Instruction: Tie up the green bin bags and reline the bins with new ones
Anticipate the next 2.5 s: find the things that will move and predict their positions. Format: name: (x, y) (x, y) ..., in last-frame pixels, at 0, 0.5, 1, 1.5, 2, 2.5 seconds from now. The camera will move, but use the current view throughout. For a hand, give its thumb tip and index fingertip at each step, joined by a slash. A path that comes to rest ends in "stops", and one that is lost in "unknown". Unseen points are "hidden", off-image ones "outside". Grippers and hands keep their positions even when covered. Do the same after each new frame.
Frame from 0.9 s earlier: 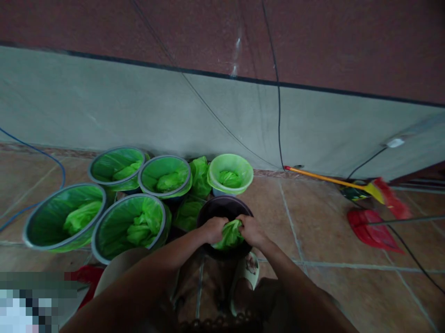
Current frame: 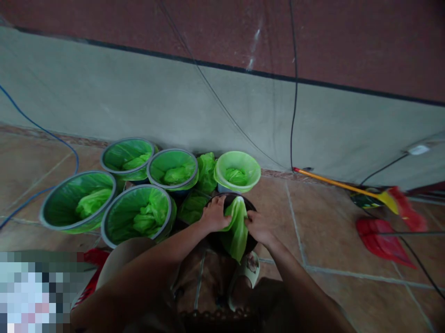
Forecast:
left hand: (230, 218)/(226, 198) (215, 210)/(213, 210) (223, 197)/(223, 199) (226, 213)/(222, 198) (206, 199)/(210, 197) (214, 200)/(217, 198)
right hand: (247, 221)/(244, 224) (251, 233)/(246, 236) (237, 220)/(241, 208) (242, 201)/(242, 210) (263, 220)/(265, 223) (246, 212)/(242, 207)

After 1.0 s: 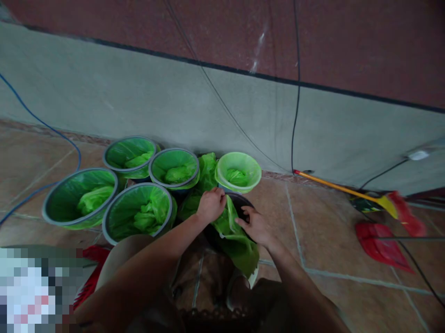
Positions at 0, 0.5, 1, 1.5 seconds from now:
left hand: (224, 197)/(223, 199) (226, 213)/(223, 198) (207, 198)/(211, 197) (214, 200)/(217, 198)
right hand: (237, 220)/(241, 208) (243, 201)/(243, 210) (263, 221)/(265, 224) (246, 212)/(243, 208)

